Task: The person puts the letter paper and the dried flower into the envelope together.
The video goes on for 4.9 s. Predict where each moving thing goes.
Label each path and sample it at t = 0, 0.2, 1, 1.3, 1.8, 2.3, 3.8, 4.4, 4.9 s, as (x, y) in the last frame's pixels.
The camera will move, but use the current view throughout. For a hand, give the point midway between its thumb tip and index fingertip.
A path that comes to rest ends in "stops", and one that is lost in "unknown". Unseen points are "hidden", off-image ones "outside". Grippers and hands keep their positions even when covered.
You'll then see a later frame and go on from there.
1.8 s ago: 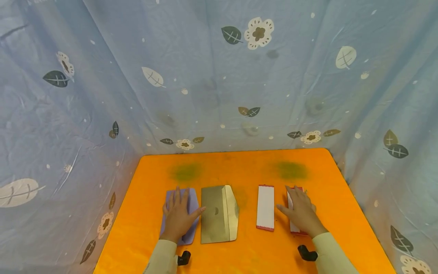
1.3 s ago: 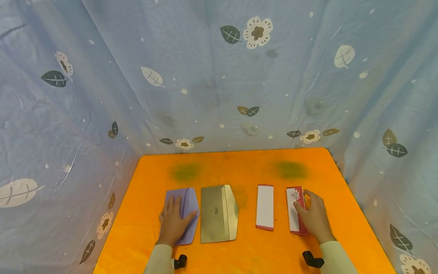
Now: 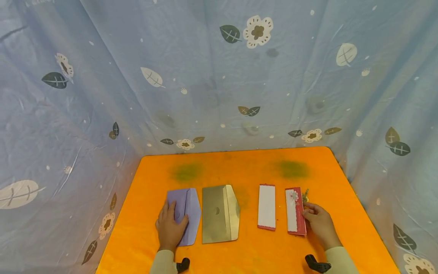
red and white letter paper with flower decoration: (296, 211) (294, 210) (293, 210) (293, 207) (290, 205) (285, 206) (271, 212) (268, 213) (265, 212)
right hand: (307, 208) (306, 209) (302, 210) (302, 209) (299, 207) (294, 207) (283, 211) (280, 212) (276, 212)

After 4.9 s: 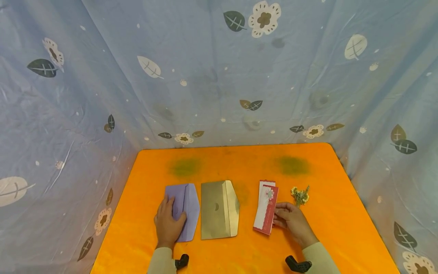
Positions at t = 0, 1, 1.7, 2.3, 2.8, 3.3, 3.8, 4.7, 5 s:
red and white letter paper with flower decoration: (266, 209) (253, 209) (242, 208) (233, 209) (228, 211) (222, 211) (218, 211) (211, 208) (208, 210)
right hand: (277, 209) (263, 207) (252, 206) (243, 207) (237, 208) (231, 208) (227, 209) (219, 207) (216, 208)

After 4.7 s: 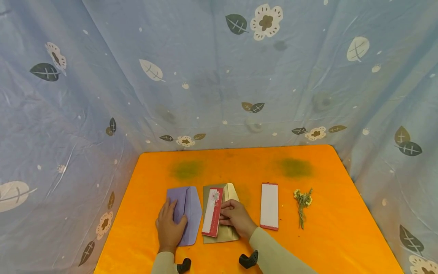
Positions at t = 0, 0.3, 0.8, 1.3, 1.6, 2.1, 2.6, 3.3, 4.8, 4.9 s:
red and white letter paper with flower decoration: (213, 212) (211, 213) (206, 213) (202, 217) (202, 213) (194, 219) (193, 221) (190, 219) (186, 217) (185, 217)
right hand: (221, 210) (218, 212) (214, 211) (210, 214) (209, 211) (202, 218) (200, 219) (195, 228) (188, 223) (188, 224)

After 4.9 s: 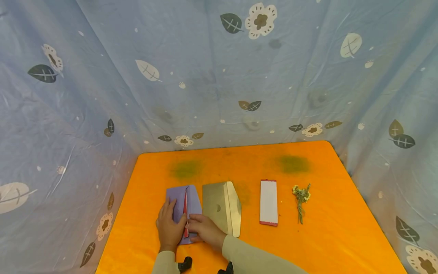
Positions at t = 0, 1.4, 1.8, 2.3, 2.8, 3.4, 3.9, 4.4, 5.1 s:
right hand: (188, 222) (188, 221) (188, 222) (189, 222) (200, 217) (213, 212) (227, 206) (244, 199) (262, 195)

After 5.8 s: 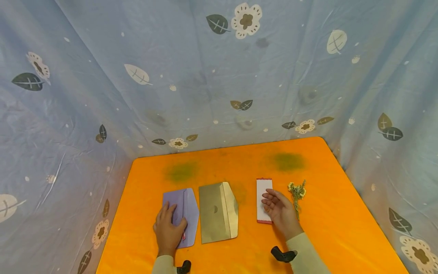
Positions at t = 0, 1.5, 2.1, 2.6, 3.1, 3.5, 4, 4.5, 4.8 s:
dried yellow flower sprig: (296, 196) (296, 196) (297, 196) (295, 195) (293, 196) (292, 197) (293, 201) (290, 202) (290, 203)
right hand: (273, 192) (314, 190) (313, 189) (310, 190) (305, 189) (301, 190) (303, 192) (293, 196) (296, 196)

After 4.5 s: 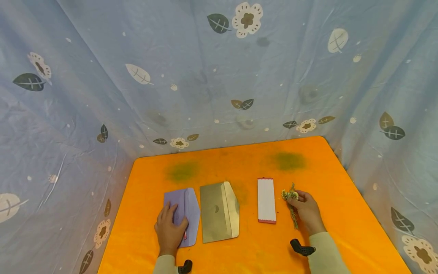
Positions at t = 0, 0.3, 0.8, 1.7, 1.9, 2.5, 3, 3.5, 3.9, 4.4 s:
dried yellow flower sprig: (291, 202) (291, 203) (292, 202) (291, 200) (290, 199) (289, 198) (290, 196) (287, 193) (284, 193) (280, 193)

